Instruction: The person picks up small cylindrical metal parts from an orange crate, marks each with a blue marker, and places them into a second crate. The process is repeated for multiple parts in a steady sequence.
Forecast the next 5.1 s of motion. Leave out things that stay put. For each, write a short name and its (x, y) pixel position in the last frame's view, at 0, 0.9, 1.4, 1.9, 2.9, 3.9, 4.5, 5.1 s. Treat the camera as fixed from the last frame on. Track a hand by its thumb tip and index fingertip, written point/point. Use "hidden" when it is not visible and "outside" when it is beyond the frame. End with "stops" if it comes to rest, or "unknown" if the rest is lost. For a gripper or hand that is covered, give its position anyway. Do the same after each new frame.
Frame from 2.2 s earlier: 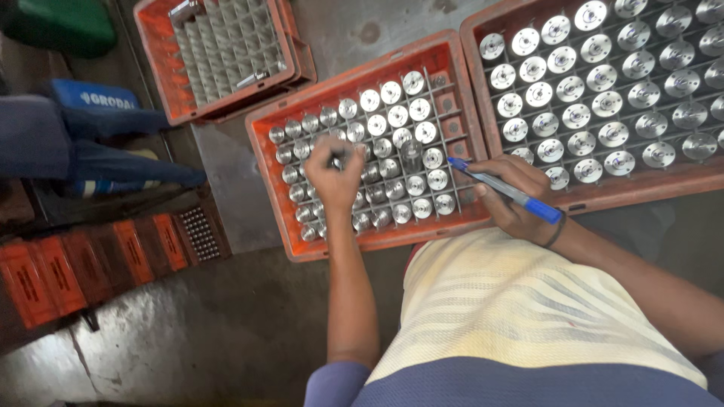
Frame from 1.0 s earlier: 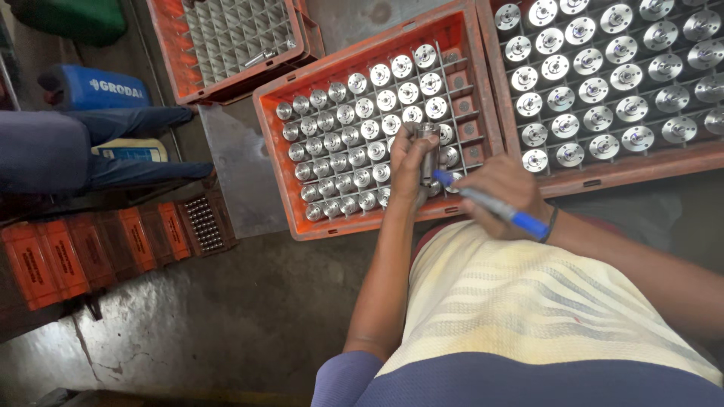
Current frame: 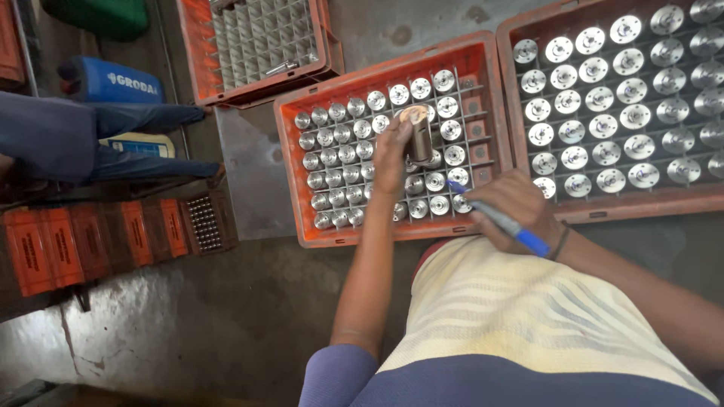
blue and grey marker: (500, 218) (506, 194) (506, 180) (475, 204) (502, 176) (487, 183) (484, 192) (474, 191)
shiny metal cylinder: (424, 114) (424, 114) (421, 112) (437, 137) hidden hidden (424, 113) (424, 113)
shiny metal cylinder: (421, 88) (421, 88) (421, 88) (421, 88) (415, 90) (420, 108) (420, 90) (420, 90)
shiny metal cylinder: (398, 95) (398, 95) (398, 95) (398, 95) hidden hidden (375, 99) (425, 135)
shiny metal cylinder: (402, 120) (402, 120) (402, 120) (402, 120) (402, 120) (402, 120) (402, 120) (384, 112)
left hand: (404, 114)/(403, 104) (432, 149)/(418, 130) (435, 118)/(411, 97) (425, 103)/(446, 109) (431, 100)/(406, 79) (422, 101)/(411, 102) (374, 91)/(380, 76) (429, 120)/(426, 113)
right hand: (476, 210)/(471, 197) (479, 187)/(478, 170) (482, 174)/(481, 158) (454, 198)/(450, 183) (477, 169)/(476, 153) (461, 178)/(460, 164) (460, 182)/(456, 168) (454, 185)/(449, 174)

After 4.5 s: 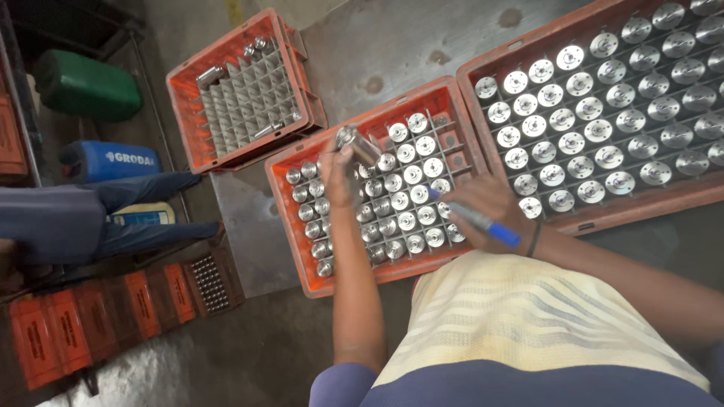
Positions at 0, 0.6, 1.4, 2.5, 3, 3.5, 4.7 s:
blue and grey marker: (475, 218) (466, 218) (476, 202) (461, 212) (452, 224) (454, 227) (452, 208)
shiny metal cylinder: (359, 146) (409, 172) (379, 140) stops
shiny metal cylinder: (387, 162) (369, 157) (342, 151) (344, 159) (357, 163) (403, 182) (401, 175)
left hand: (356, 140)/(360, 125) (412, 157)/(409, 151) (356, 145)/(343, 128) (362, 156)/(345, 136) (335, 144)/(350, 136) (404, 158)/(402, 155) (383, 145)/(403, 144)
right hand: (451, 212)/(445, 199) (446, 215)/(439, 205) (452, 200)/(446, 185) (438, 212)/(433, 198) (434, 221)/(426, 208) (437, 229)/(428, 214) (432, 208)/(427, 193)

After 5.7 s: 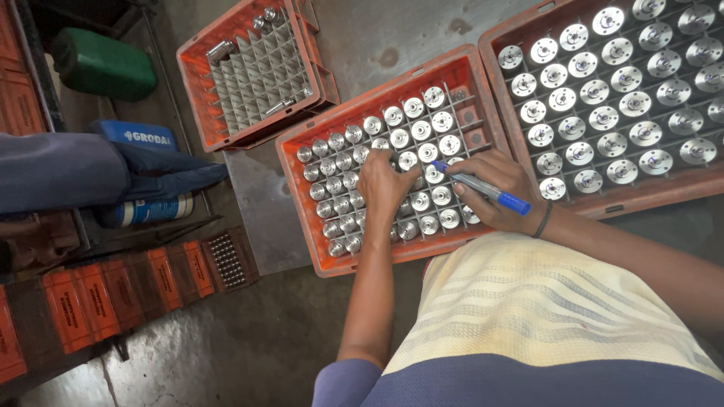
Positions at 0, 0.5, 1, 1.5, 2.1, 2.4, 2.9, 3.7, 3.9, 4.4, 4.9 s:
blue and grey marker: (482, 188) (468, 202) (466, 218) (473, 199) (453, 216) (448, 228) (457, 205) (486, 186) (498, 180) (507, 174) (468, 222)
shiny metal cylinder: hidden hidden hidden (384, 166) (381, 183) (377, 183) (372, 162) stops
shiny metal cylinder: (369, 173) (369, 173) (369, 173) hidden hidden hidden (375, 175) (428, 165) (430, 169) (437, 160) (407, 185)
left hand: (418, 171)/(393, 159) (396, 137)/(423, 133) (407, 150)/(412, 145) (397, 173)/(377, 158) (381, 159)/(399, 154) (390, 163)/(395, 160) (386, 184)/(365, 172) (413, 179)/(401, 166) (447, 179)/(415, 154) (449, 174)/(420, 145) (385, 164)/(413, 156)
right hand: (457, 187)/(452, 172) (446, 198)/(439, 185) (446, 218)/(439, 206) (449, 197)/(445, 182) (430, 214)/(424, 200) (429, 229)/(422, 217) (434, 202)/(429, 190) (458, 182)/(457, 168) (468, 173)/(468, 159) (478, 168)/(478, 154) (442, 215)/(438, 207)

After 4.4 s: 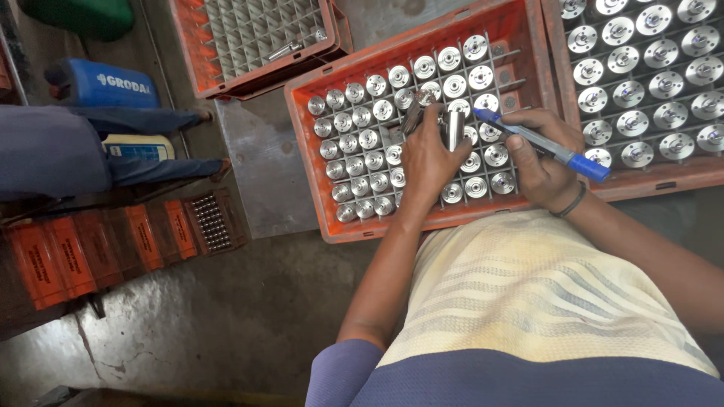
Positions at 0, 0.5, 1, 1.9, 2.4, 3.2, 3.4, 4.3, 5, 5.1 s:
blue and grey marker: (542, 144) (492, 193) (467, 200) (438, 152) (472, 167) (461, 178) (467, 168) (466, 172) (466, 164) (465, 162)
shiny metal cylinder: (456, 127) (422, 151) (415, 152) hidden hidden hidden (390, 134) stops
shiny metal cylinder: (382, 110) (382, 110) (382, 110) (382, 110) (368, 116) (388, 124) (384, 109) hidden (384, 111) (384, 111)
shiny metal cylinder: (376, 86) (376, 86) (376, 86) (376, 86) (376, 86) (376, 86) (376, 86) (403, 133) (378, 84) (378, 84)
left hand: (468, 142)/(440, 108) (402, 126)/(432, 120) (406, 130)/(408, 119) (401, 134)/(373, 124) (353, 110)/(363, 98) (394, 114)/(391, 111) (390, 119)/(370, 101) (392, 109)/(408, 104) (376, 113)/(347, 88) (370, 111)/(342, 90)
right hand: (511, 135)/(510, 120) (464, 184)/(461, 176) (447, 202)/(438, 189) (423, 158)/(411, 137) (448, 161)/(439, 147) (437, 176)/(428, 164) (444, 167)/(437, 150) (440, 172)/(434, 154) (443, 164)/(436, 147) (442, 162)/(436, 147)

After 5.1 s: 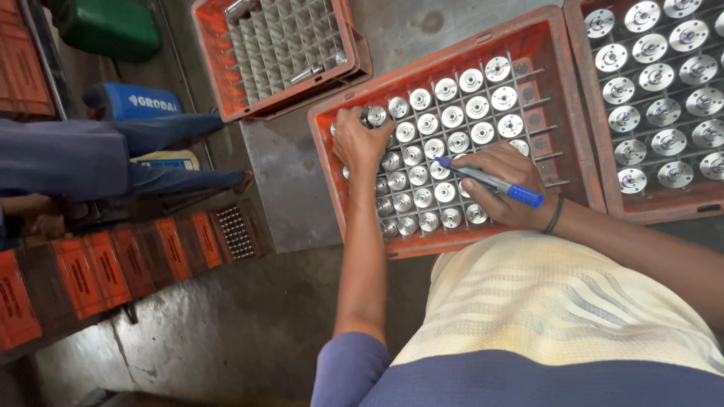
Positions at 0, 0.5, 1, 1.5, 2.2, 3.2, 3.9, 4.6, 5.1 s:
blue and grey marker: (489, 181) (473, 194) (473, 207) (484, 185) (479, 195) (487, 189) (485, 196) (498, 185) (483, 217)
shiny metal cylinder: (374, 116) (420, 154) (411, 158) (381, 106) stops
shiny metal cylinder: (384, 138) (384, 138) (383, 138) (382, 139) (419, 162) (386, 137) stops
shiny metal cylinder: (390, 161) hidden hidden hidden hidden (366, 157) (418, 168) (396, 156) (396, 156)
shiny metal cylinder: (370, 164) (370, 164) (370, 164) (370, 164) (370, 164) (370, 164) (370, 164) (365, 166) (414, 170)
left hand: (390, 128)/(362, 108) (403, 128)/(427, 125) (398, 139)/(405, 131) (389, 152)/(367, 139) (404, 139)/(417, 134) (371, 156)/(359, 144) (413, 146)/(417, 138) (381, 169)/(363, 154) (398, 147)/(416, 138)
right hand: (465, 181)/(459, 166) (455, 193)/(446, 177) (452, 208)/(441, 193) (460, 185)/(452, 170) (454, 196)/(448, 182) (458, 189)/(450, 174) (462, 197)/(453, 184) (469, 184)/(463, 169) (458, 214)/(446, 208)

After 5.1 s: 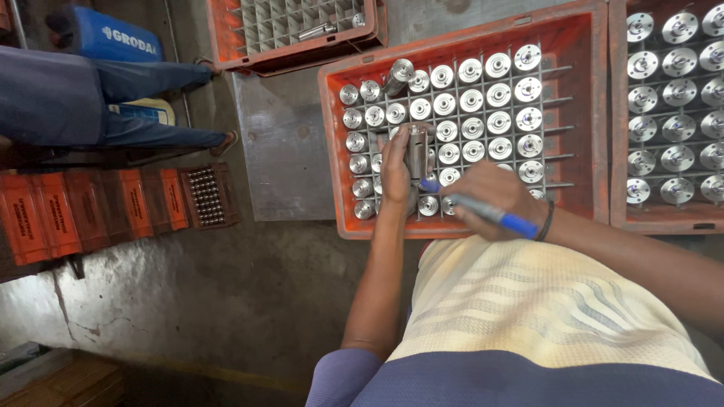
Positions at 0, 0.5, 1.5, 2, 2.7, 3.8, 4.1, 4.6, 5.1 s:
blue and grey marker: (481, 209) (484, 191) (472, 196) (469, 205) (492, 178) (474, 190) (482, 181) (462, 205) (472, 198)
shiny metal cylinder: (416, 153) (380, 139) stops
shiny metal cylinder: (355, 141) (376, 144) (415, 149) (403, 157) hidden hidden hidden hidden (355, 140)
shiny metal cylinder: (352, 118) (352, 118) (352, 118) (352, 118) (347, 119) (386, 141) (350, 118) stops
shiny metal cylinder: (374, 115) (374, 115) (374, 115) (374, 115) (374, 115) (374, 115) (374, 115) (378, 128) (418, 149)
left hand: (403, 126)/(421, 120) (401, 134)/(388, 125) (401, 131)/(423, 127) (396, 138)/(403, 128) (356, 131)/(335, 115) (382, 123)/(389, 117) (359, 119)/(348, 107) (356, 105)/(376, 96) (420, 130)/(416, 120)
right hand: (456, 203)/(445, 195) (458, 190)/(450, 175) (452, 193)/(441, 176) (447, 206)/(439, 192) (467, 177)/(462, 161) (452, 187)/(443, 172) (456, 182)/(452, 164) (446, 199)/(437, 183) (452, 198)/(445, 184)

